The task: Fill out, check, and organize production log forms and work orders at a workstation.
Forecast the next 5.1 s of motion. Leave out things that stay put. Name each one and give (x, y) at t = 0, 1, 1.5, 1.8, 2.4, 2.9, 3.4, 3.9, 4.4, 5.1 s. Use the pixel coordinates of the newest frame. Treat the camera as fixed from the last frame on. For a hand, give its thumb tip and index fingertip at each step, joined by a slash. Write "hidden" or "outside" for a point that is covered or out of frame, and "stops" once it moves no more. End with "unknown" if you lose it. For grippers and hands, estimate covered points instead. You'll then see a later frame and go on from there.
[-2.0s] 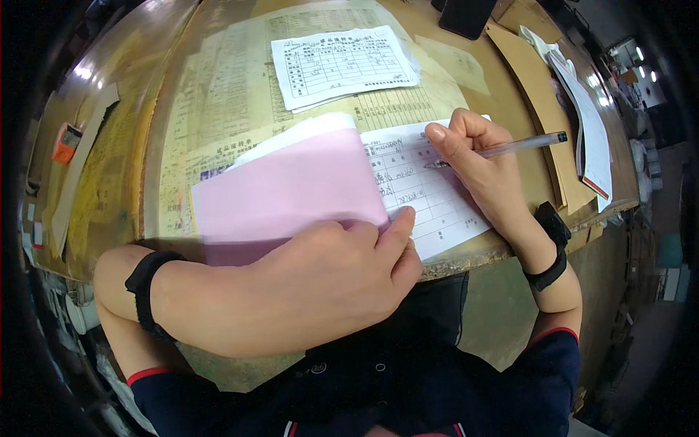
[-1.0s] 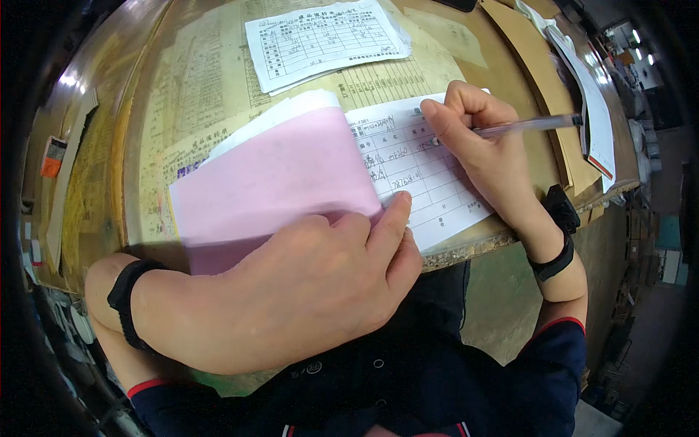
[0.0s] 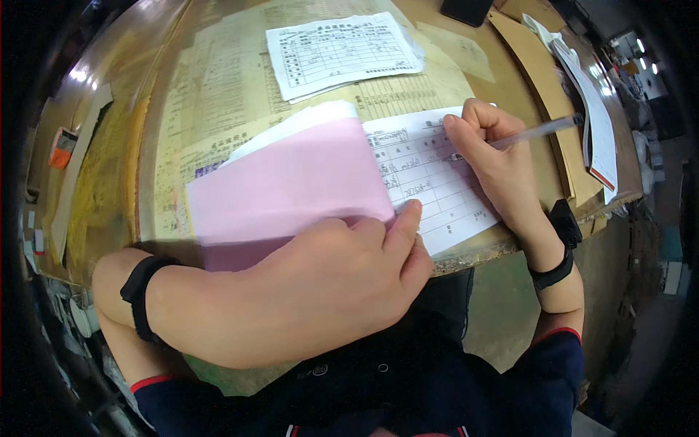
clear ballpoint pen: (516, 139) (522, 131) (514, 115) (505, 115) (506, 116) (508, 113) (515, 118) (513, 116) (523, 109) (520, 118)
right hand: (447, 118)/(477, 150) (461, 102)/(489, 141) (437, 91)/(468, 126) (430, 100)/(459, 129) (437, 97)/(465, 127) (445, 90)/(474, 125) (452, 92)/(478, 128) (451, 91)/(477, 129) (475, 78)/(490, 118) (455, 94)/(484, 125)

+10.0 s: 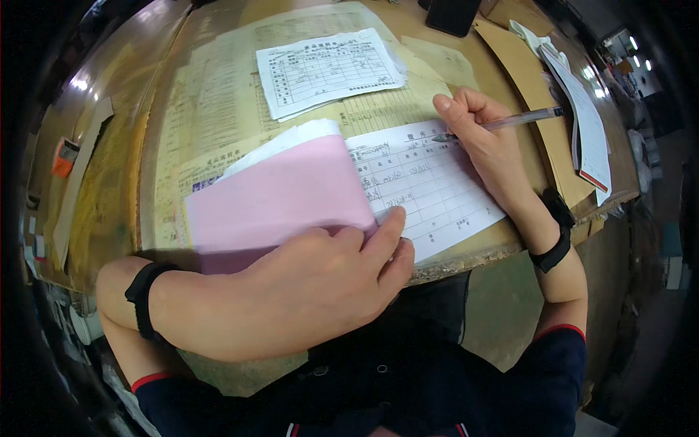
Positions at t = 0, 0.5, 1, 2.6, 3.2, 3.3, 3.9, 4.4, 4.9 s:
clear ballpoint pen: (500, 123) (501, 124) (501, 122) (503, 124) (472, 0) outside (460, 1) (527, 96) (501, 120)
right hand: (439, 99)/(468, 135) (436, 101)/(465, 135) (437, 99)/(464, 134) (440, 104)/(459, 133) outside outside outside (487, 61)/(476, 86) (440, 98)/(459, 131)

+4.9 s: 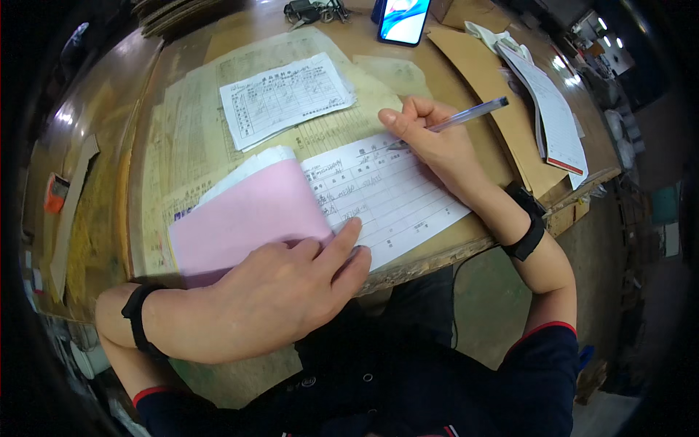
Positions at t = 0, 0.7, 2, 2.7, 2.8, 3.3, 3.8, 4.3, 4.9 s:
clear ballpoint pen: (450, 122) (447, 126) (455, 147) (466, 142) (466, 144) (470, 142) (471, 144) (474, 141) (476, 138)
left hand: (314, 301)/(354, 252) (315, 294)/(354, 253) (321, 292)/(352, 255) (316, 296)/(352, 254) (317, 296)/(353, 255) (322, 293)/(354, 257) (322, 291)/(351, 257) (325, 288)/(351, 255) (318, 288)/(350, 255)
right hand: (388, 111)/(412, 139) (381, 122)/(411, 144) (388, 142)/(422, 163) (400, 135)/(432, 159) (400, 136)/(431, 160) (401, 137)/(430, 159) (405, 134)/(430, 158) (407, 132)/(432, 159) (415, 129)/(442, 154)

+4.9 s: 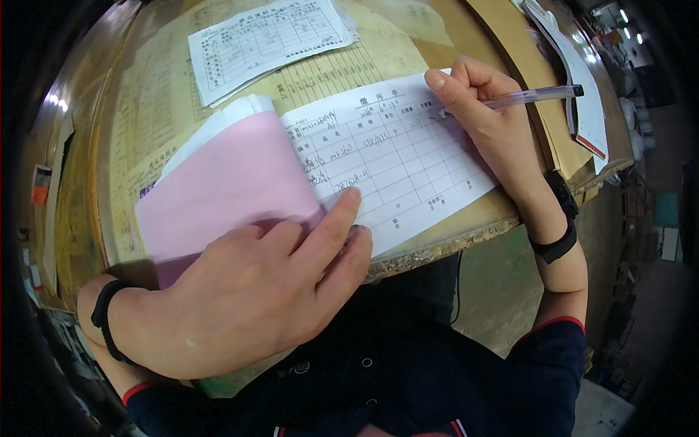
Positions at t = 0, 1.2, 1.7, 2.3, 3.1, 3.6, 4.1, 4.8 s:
clear ballpoint pen: (511, 99) (519, 100) (539, 75) (495, 79) (497, 82) (499, 77) (500, 75) (505, 80)
left hand: (304, 276)/(345, 237) (306, 276)/(346, 238) (290, 279)/(312, 249) (287, 293)/(307, 261) (294, 284)/(306, 259) (295, 281)/(306, 259) (298, 281)/(303, 260) (293, 289)/(311, 256)
right hand: (434, 77)/(466, 112) (442, 75)/(469, 109) (459, 39)/(487, 83) (407, 59)/(444, 95) (413, 62)/(446, 95) (420, 58)/(450, 90) (421, 59)/(450, 90) (436, 53)/(467, 89)

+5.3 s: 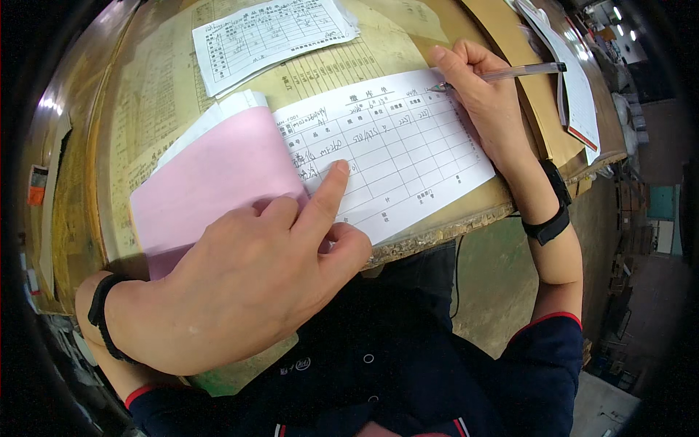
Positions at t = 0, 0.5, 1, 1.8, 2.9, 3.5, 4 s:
clear ballpoint pen: (498, 74) (499, 76) (532, 43) (468, 51) (471, 49) stops
left hand: (294, 280)/(312, 245) (294, 281)/(314, 246) (331, 298)/(369, 244) (393, 188)/(419, 130) (378, 195)/(414, 127) (374, 196)/(416, 126) (377, 191)/(418, 127)
right hand: (436, 51)/(463, 84) (439, 55)/(466, 86) (454, 8)/(471, 47) (391, 36)/(422, 68) (394, 40)/(421, 66) (399, 41)/(423, 67) (403, 38)/(428, 67)

